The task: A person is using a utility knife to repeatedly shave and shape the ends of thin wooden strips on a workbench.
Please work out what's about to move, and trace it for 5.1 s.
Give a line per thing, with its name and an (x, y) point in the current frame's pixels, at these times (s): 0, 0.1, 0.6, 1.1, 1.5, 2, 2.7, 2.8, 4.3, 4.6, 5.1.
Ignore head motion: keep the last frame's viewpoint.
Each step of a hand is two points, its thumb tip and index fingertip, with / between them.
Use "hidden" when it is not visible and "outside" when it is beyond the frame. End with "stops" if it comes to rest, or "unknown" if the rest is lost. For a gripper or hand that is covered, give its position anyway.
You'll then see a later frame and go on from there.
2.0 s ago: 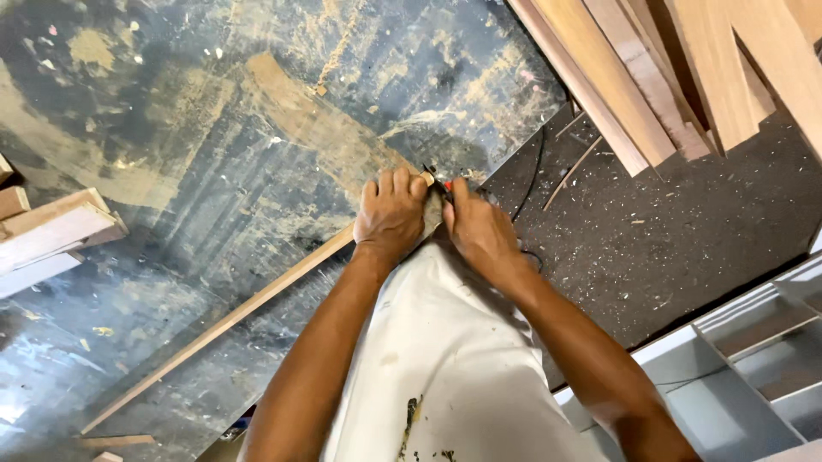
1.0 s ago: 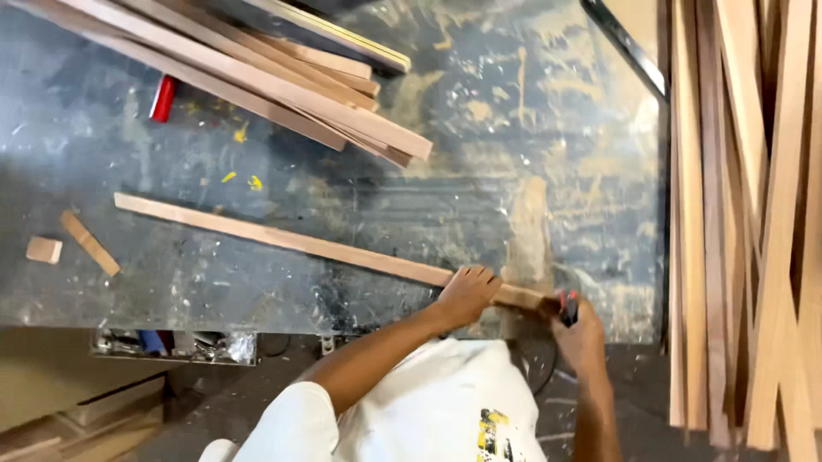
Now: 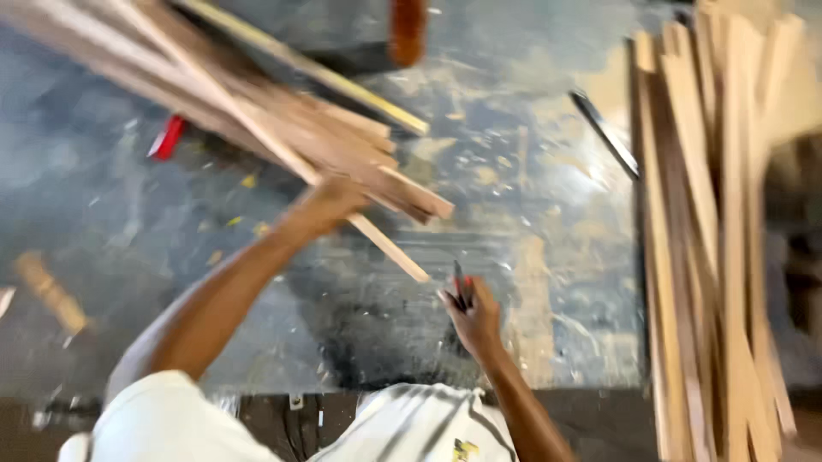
red and black utility knife: (464, 290) (487, 283) (744, 367) (686, 394) (511, 346) (460, 336) (568, 372) (566, 366) (554, 364) (560, 386) (557, 374)
thin wooden strip: (257, 128) (249, 107) (282, 112) (298, 114) stops
thin wooden strip: hidden hidden (684, 253) (664, 236) (380, 297) (355, 316) (379, 327) (397, 327) (437, 312) stops
left hand: (365, 206)/(362, 215) (333, 149)/(324, 154) (329, 166)/(344, 145) (528, 284)/(534, 265) (364, 276)/(369, 278) (439, 347)/(445, 313) (524, 354)/(540, 341) (547, 371)/(551, 344) (543, 342)/(544, 341) stops
right hand: (444, 295)/(454, 287) (466, 282)/(480, 273) (718, 375)/(751, 374) (644, 395)/(669, 392) (502, 360)/(520, 343) (464, 343)/(469, 327) (556, 373)/(569, 370) (547, 366)/(565, 363) (552, 372)/(553, 376) (556, 394)/(557, 393) (555, 380)/(557, 382)

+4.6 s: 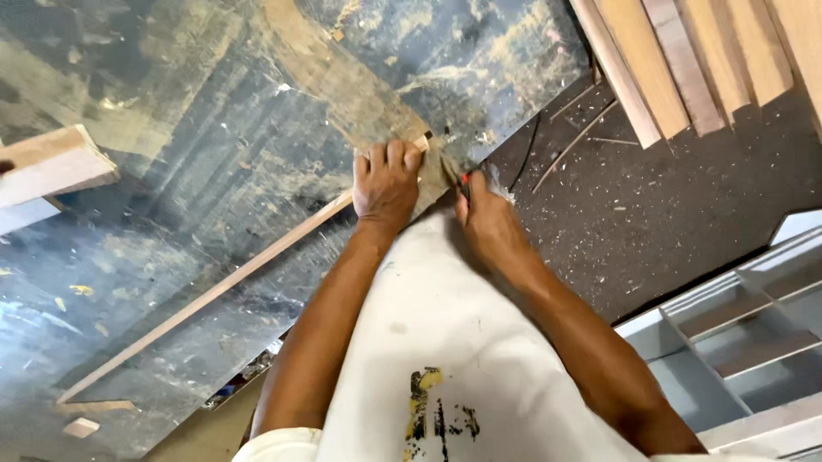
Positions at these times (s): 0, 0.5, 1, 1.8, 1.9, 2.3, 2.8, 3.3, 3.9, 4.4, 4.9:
red and black utility knife: (461, 182) (453, 167) (444, 163) (446, 166) (455, 188) (512, 192) (523, 204) (507, 230) (306, 315) (303, 293) (406, 171)
thin wooden strip: (249, 267) (249, 267) (247, 266) (234, 278) (234, 282) (222, 347) (224, 377) (227, 334) outside (23, 363) (182, 300)
left hand: (406, 153)/(408, 151) (404, 153)/(406, 150) (404, 152)/(405, 150) (406, 152)/(408, 151) (405, 154)/(407, 151) (453, 247)/(425, 226) (467, 296)/(438, 268) (410, 277)/(382, 206) outside (195, 341)/(187, 327) (155, 308)/(139, 319)
right hand: (458, 202)/(465, 189) (451, 181)/(460, 174) (445, 177)/(453, 169) (446, 186)/(455, 177) (455, 208)/(463, 198) (471, 218)/(481, 178) (489, 235)/(498, 199) (475, 222)/(484, 212) (291, 333)/(285, 309) (296, 313)/(269, 287) (396, 187)/(410, 172)

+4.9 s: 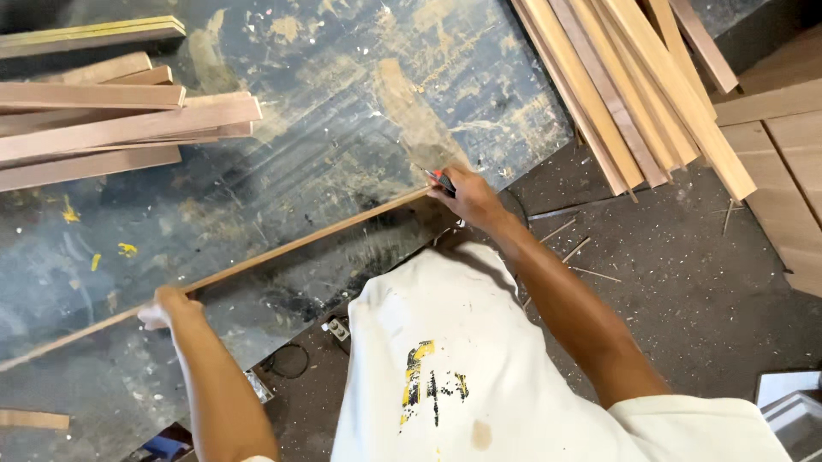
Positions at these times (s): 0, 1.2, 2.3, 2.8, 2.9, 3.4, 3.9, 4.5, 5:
red and black utility knife: (442, 181) (465, 186) (472, 210) (479, 210) (473, 190) (477, 198) (477, 208) (488, 211) (511, 192)
thin wooden strip: (205, 280) (318, 215) (321, 209) (330, 200) (335, 196) (327, 203) (327, 203) (312, 216) (296, 255)
left hand: (165, 296)/(142, 306) (450, 183)/(448, 183) (450, 184)/(448, 185) (450, 176)/(447, 179) (450, 174)/(447, 178) (451, 179)/(448, 177) (449, 181)/(446, 183) (452, 177)/(446, 175) (478, 222)/(456, 205)
right hand: (432, 192)/(444, 183) (467, 199)/(471, 197) (472, 213)/(475, 211) (476, 217)/(480, 217) (471, 199)/(475, 199) (475, 206)/(479, 204) (475, 219)/(479, 220) (483, 218)/(491, 216) (481, 212)/(492, 184)

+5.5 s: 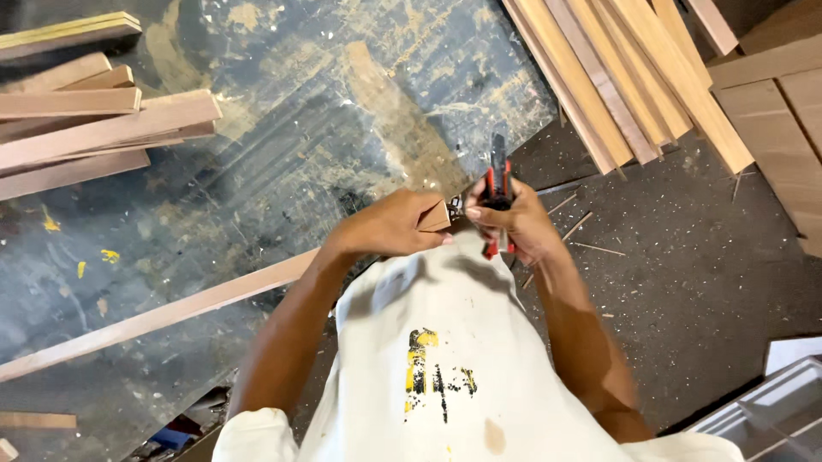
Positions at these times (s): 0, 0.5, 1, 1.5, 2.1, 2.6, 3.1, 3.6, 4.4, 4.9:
red and black utility knife: (498, 190) (487, 221) (437, 203) (245, 121) (549, 49) (522, 46) outside outside (356, 238) (307, 229)
thin wooden strip: (218, 296) (235, 294) (207, 303) outside (141, 127) stops
long thin wooden strip: (678, 67) (678, 67) (678, 67) (678, 67) (678, 67) (678, 67) outside outside (110, 338) (147, 344)
left hand: (444, 242)/(427, 227) (447, 234)/(454, 179) (312, 264)/(318, 265) (104, 145)/(100, 110) (246, 218)/(228, 196) (309, 225)/(303, 204) (322, 239)/(315, 218) (331, 215)/(327, 194) (189, 279)/(208, 273) (187, 288)/(156, 317)
right hand: (469, 216)/(478, 194) (468, 225)/(469, 219) (414, 219)/(425, 217) (216, 130)/(234, 129) (533, 73)/(563, 44) (520, 69)/(555, 38) (566, 19)/outside (569, 20)/outside (353, 269)/(361, 233) (321, 235)/(313, 223)

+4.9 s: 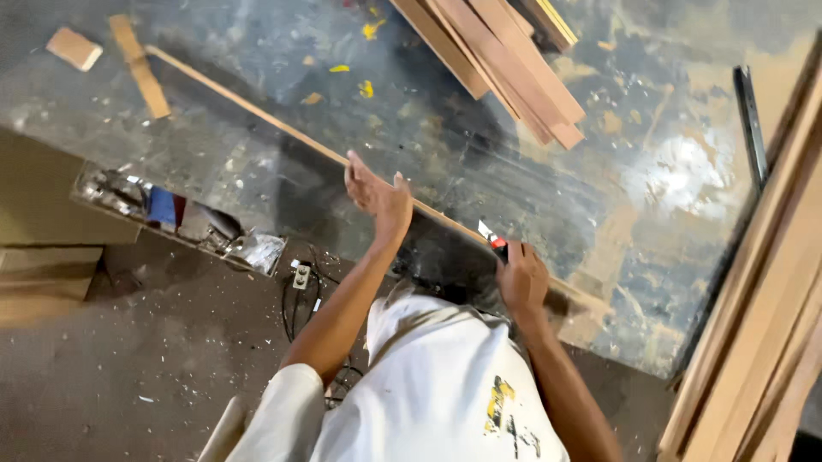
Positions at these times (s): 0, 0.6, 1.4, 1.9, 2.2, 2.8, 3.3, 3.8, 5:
red and black utility knife: (498, 246) (617, 364) (593, 336) (594, 332) (597, 335) (592, 328) (598, 328) (584, 364) (631, 413)
long thin wooden strip: (379, 184) (444, 210) (552, 236) (566, 233) (566, 233) (561, 231) (562, 232) (535, 224) (504, 247)
left hand: (400, 176)/(361, 163) (561, 312)/(586, 291) (591, 307)/(588, 303) (595, 306)/(591, 304) (596, 305)/(592, 303) (598, 306)/(591, 304) (595, 307)/(591, 304) (602, 308)/(597, 304) (616, 382)/(634, 360)
right hand: (499, 260)/(509, 249) (612, 354)/(605, 361) (591, 342)/(587, 346) (593, 342)/(589, 345) (594, 343)/(591, 348) (590, 337)/(588, 341) (595, 339)/(593, 344) (581, 368)/(576, 374) (616, 406)/(617, 402)

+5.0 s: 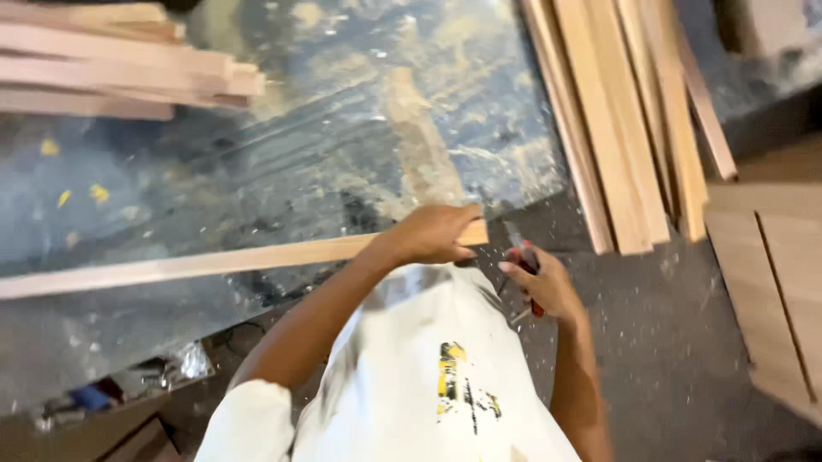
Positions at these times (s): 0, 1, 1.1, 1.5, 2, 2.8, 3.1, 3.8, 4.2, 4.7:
red and black utility knife: (525, 261) (382, 221) (342, 234) (335, 258) (450, 200) (480, 212) (465, 202) (464, 207) (465, 215) (473, 240)
long thin wooden strip: (218, 263) (100, 240) (92, 238) (37, 227) (170, 257) (264, 220) (298, 201) (326, 182) (302, 195) (312, 182)
right hand: (505, 267)/(512, 259) (356, 227)/(364, 207) (313, 249)/(320, 218) (300, 285)/(323, 239) (436, 209)/(450, 197) (472, 217)/(480, 222) (461, 213)/(467, 213) (462, 213)/(467, 214) (461, 221)/(469, 223) (465, 245)/(472, 247)

